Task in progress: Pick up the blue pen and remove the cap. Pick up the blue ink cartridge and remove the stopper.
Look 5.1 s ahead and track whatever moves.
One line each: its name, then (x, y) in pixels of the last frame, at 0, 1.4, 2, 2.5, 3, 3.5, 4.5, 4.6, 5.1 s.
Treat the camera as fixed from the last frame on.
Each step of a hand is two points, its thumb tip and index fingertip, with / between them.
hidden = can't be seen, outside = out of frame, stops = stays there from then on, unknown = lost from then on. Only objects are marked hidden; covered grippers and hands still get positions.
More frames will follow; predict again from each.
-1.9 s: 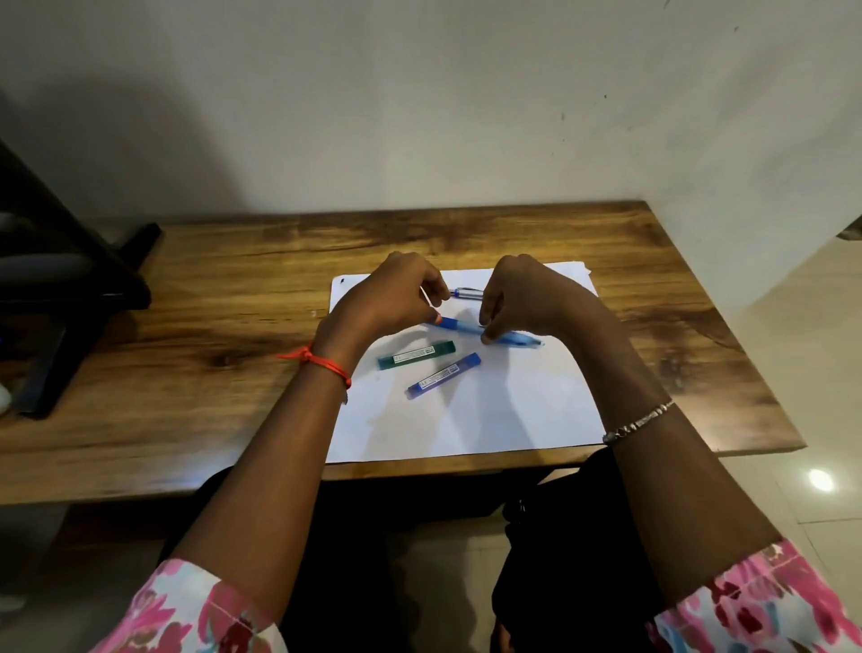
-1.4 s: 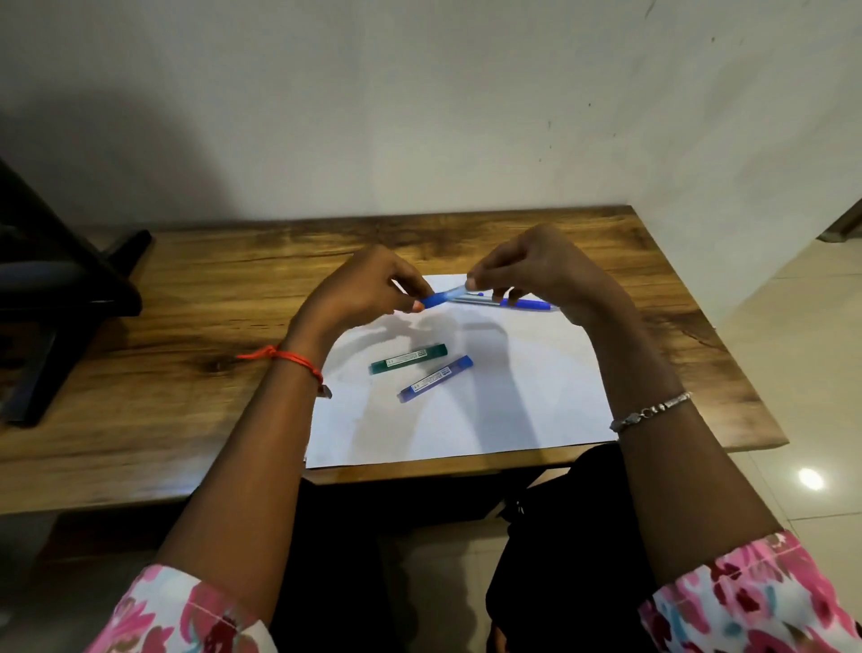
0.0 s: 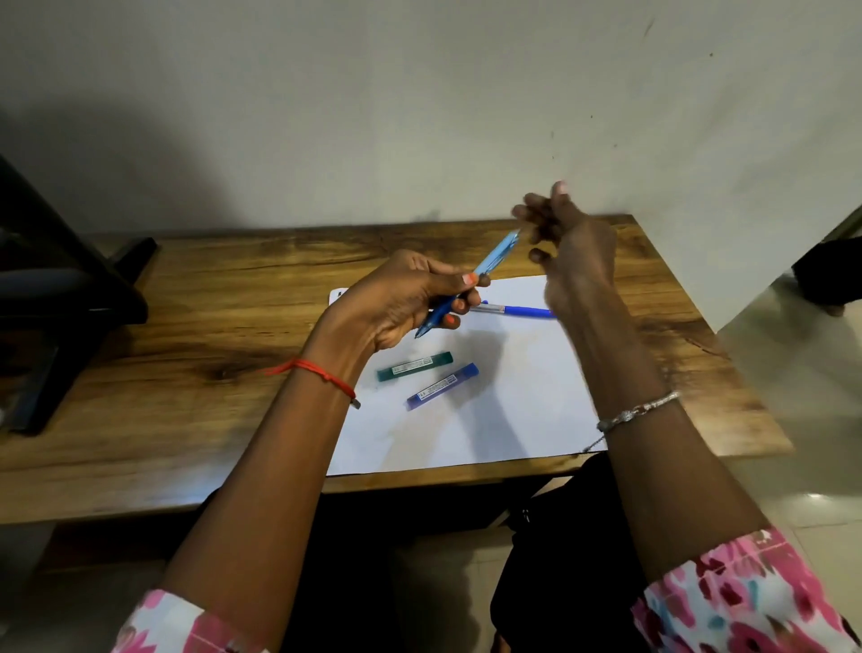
light blue mechanical pencil: (467, 283) (430, 308) (428, 317) (434, 328) (449, 341) (440, 345) stops
left hand: (471, 278)/(488, 287) (440, 305)/(448, 299) (436, 315)/(437, 306) (436, 330)/(435, 315) (447, 338)/(443, 324) (443, 335)/(439, 316) (426, 371)/(426, 355) (425, 371)/(425, 356) (456, 382)/(444, 367)
right hand: (552, 185)/(525, 204) (515, 345)/(514, 334) (527, 341)/(522, 326) (517, 333)/(528, 318) (509, 316)/(524, 316) (518, 321)/(530, 317) (507, 304)/(513, 303) stops

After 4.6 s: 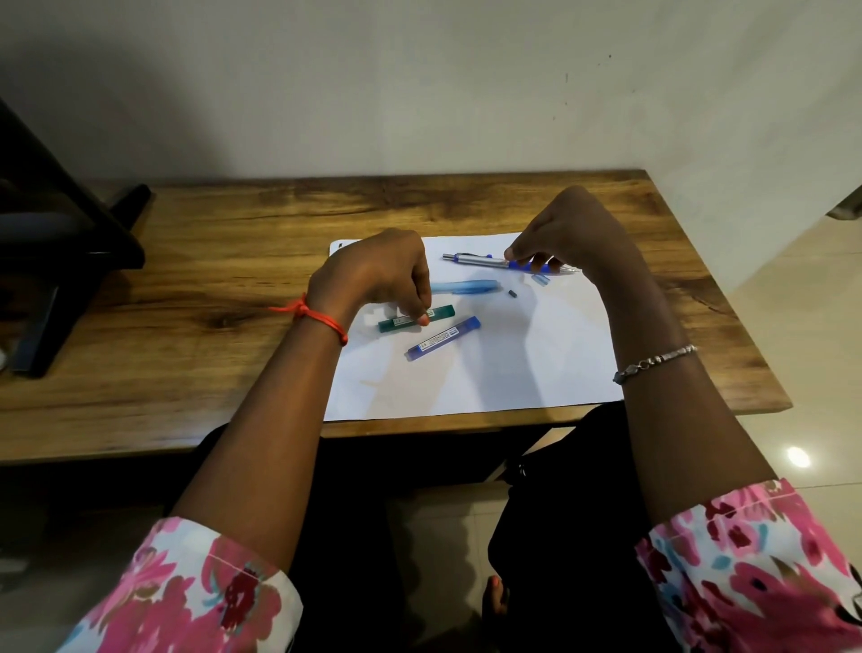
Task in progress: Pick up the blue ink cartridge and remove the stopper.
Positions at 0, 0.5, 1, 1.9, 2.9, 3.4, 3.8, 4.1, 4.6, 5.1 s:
blue lead refill case: (443, 338) (443, 338) (469, 279) (479, 237) (468, 235) (452, 239) (452, 240) (452, 242) stops
small blue refill case stopper: (477, 322) (477, 322) (489, 242) (487, 190) (507, 213) hidden hidden hidden hidden hidden
left hand: (426, 323)/(427, 309) (457, 334)/(446, 320) (479, 274)/(466, 280) (471, 227)/(500, 233) (462, 225)/(481, 234) (453, 234)/(467, 248) (454, 233)/(468, 245) (452, 239)/(466, 251) (451, 246)/(467, 254) (460, 236)/(470, 248)
right hand: (512, 256)/(517, 256) (509, 257)/(515, 256) (475, 229)/(475, 244) (481, 178)/(479, 199) (495, 197)/(484, 204) (501, 242)/(492, 238) (502, 250)/(497, 244) (498, 254)/(489, 250) (496, 257)/(488, 258) (492, 252)/(476, 250)

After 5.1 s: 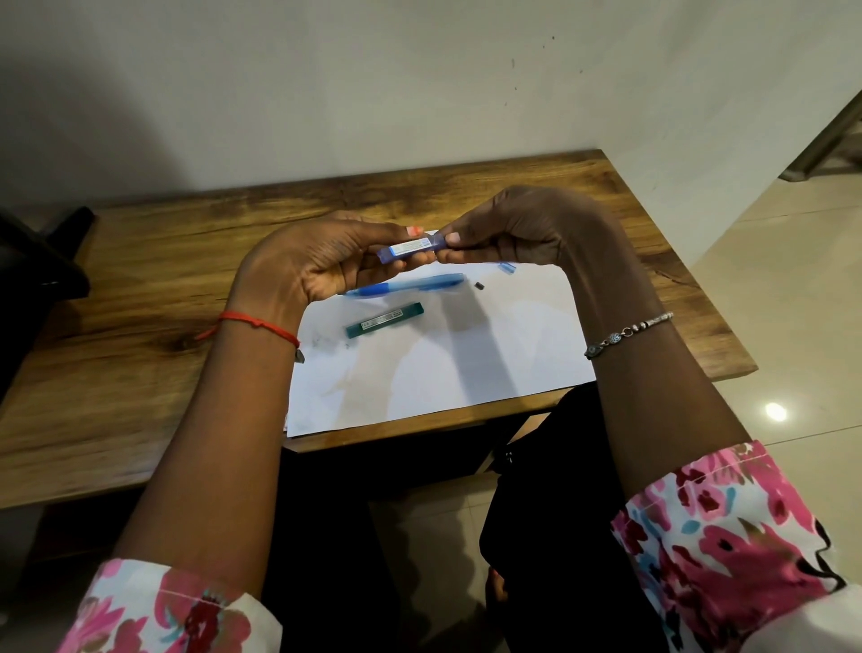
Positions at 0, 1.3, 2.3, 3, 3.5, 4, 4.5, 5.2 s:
blue lead refill case: (411, 246) (412, 249) (417, 245) (398, 244) (395, 243) (402, 231) stops
small blue refill case stopper: hidden hidden hidden hidden (476, 185) (479, 183) (481, 147) (439, 173)
thin pencil lead: hidden (442, 205) (448, 175) (433, 188) hidden hidden hidden hidden
left hand: (417, 234)/(428, 246) (412, 241)/(433, 233) (418, 233)/(438, 220) (424, 200)/(434, 220) (423, 200)/(432, 222) (423, 188)/(441, 208) (416, 199)/(436, 201) (413, 203)/(429, 201)
right hand: (452, 247)/(435, 246) (452, 201)/(445, 185) (457, 167)/(462, 146) (441, 178)/(442, 162) (448, 173)/(441, 180) (456, 168)/(452, 180) (490, 158)/(467, 134) (447, 185)/(440, 169)

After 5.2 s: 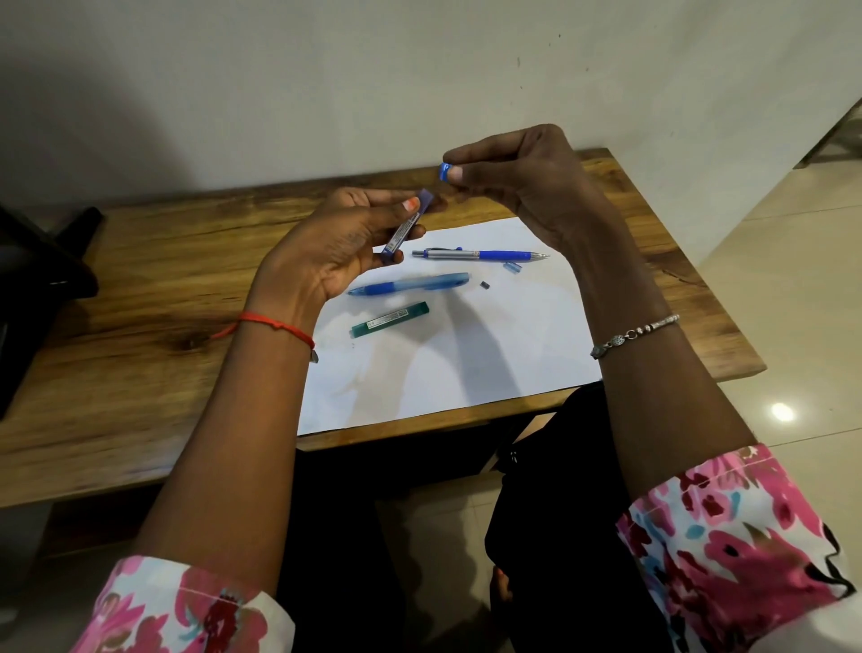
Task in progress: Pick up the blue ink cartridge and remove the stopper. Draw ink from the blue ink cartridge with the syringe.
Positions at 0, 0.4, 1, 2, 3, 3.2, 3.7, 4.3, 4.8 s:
light blue mechanical pencil: (408, 284) (408, 284) (408, 284) (408, 284) (408, 284) (408, 284) (418, 285) (441, 228) (443, 219)
blue lead refill case: (405, 226) (407, 231) (407, 239) (408, 245) (442, 330) stops
small blue refill case stopper: (444, 172) (434, 191) (428, 198) (432, 210) (478, 319) stops
thin pencil lead: hidden hidden hidden hidden (434, 221) (437, 220) (455, 206) (483, 126) (485, 127)
left hand: (418, 203)/(434, 201) (420, 209)/(432, 207) (422, 217)/(436, 218) (426, 225)/(444, 234) (416, 247)/(432, 236) (423, 247)/(439, 236) (426, 279)/(423, 264) (444, 225)/(445, 215) (444, 222)/(447, 208)
right hand: (452, 185)/(445, 168) (440, 198)/(436, 186) (437, 203)/(423, 172) (436, 222)/(426, 206) (448, 222)/(447, 226) (448, 209)/(446, 216) (475, 177)/(473, 184) (508, 101)/(501, 94) (506, 96)/(502, 87)

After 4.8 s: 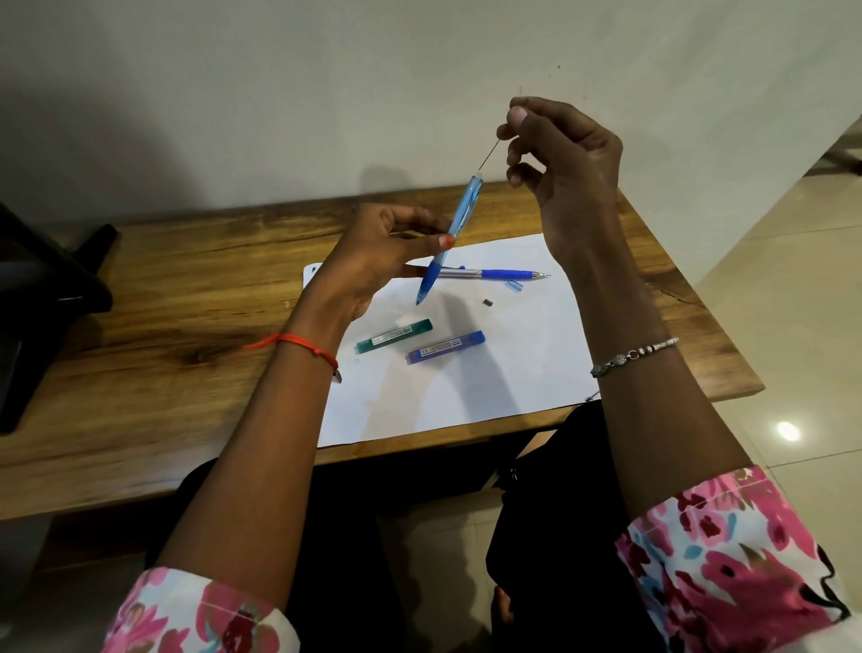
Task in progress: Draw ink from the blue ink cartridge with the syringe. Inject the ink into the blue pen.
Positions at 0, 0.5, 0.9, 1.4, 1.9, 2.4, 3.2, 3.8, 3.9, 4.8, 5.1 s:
light blue mechanical pencil: (448, 240) (446, 238) (447, 237) (448, 233) (446, 231) (439, 236) (438, 239) (438, 237) (438, 237) (432, 245) (434, 249)
tiny dark pencil eraser plug: (486, 302) (486, 302) (486, 302) (486, 302) (486, 302) (486, 302) (477, 236) (468, 170) (468, 169) (467, 183) (471, 192)
right hand: (510, 125)/(506, 117) (503, 129)/(500, 119) (506, 126)/(502, 118) (495, 134)/(489, 124) (475, 157)/(472, 147) (495, 244)/(494, 247) (484, 193)/(478, 195) (475, 173)/(468, 167) (474, 174)/(467, 166) (473, 190)/(463, 178) (476, 195)/(471, 181)

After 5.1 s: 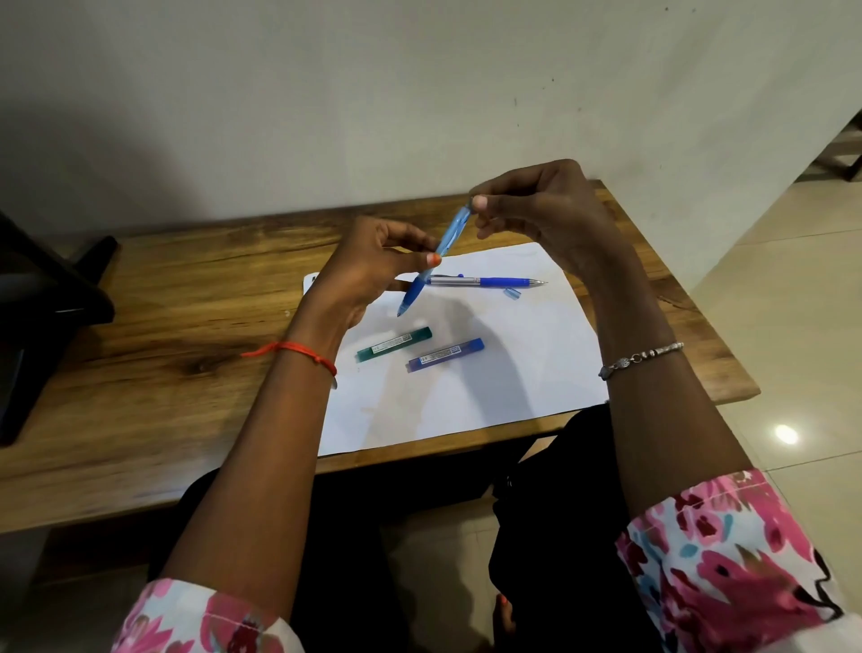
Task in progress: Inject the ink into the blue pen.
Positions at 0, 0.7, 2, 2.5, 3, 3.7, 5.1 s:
light blue mechanical pencil: (434, 260) (435, 258) (436, 256) (436, 253) (448, 228) (519, 196) (525, 188)
small translucent blue pencil cap: (512, 294) (518, 295) (471, 190) (470, 187) (460, 147) (571, 127) (562, 106)
left hand: (439, 258)/(440, 247) (441, 255)/(441, 243) (441, 256)/(441, 245) (439, 252)/(439, 243) (445, 224)/(452, 208) (451, 274)/(463, 279) (462, 282)/(474, 281)
right hand: (475, 206)/(469, 193) (522, 293)/(538, 269) (477, 183)/(471, 165) (470, 187)/(464, 173) (453, 165)/(429, 165) (562, 119)/(546, 167) (551, 94)/(529, 158)

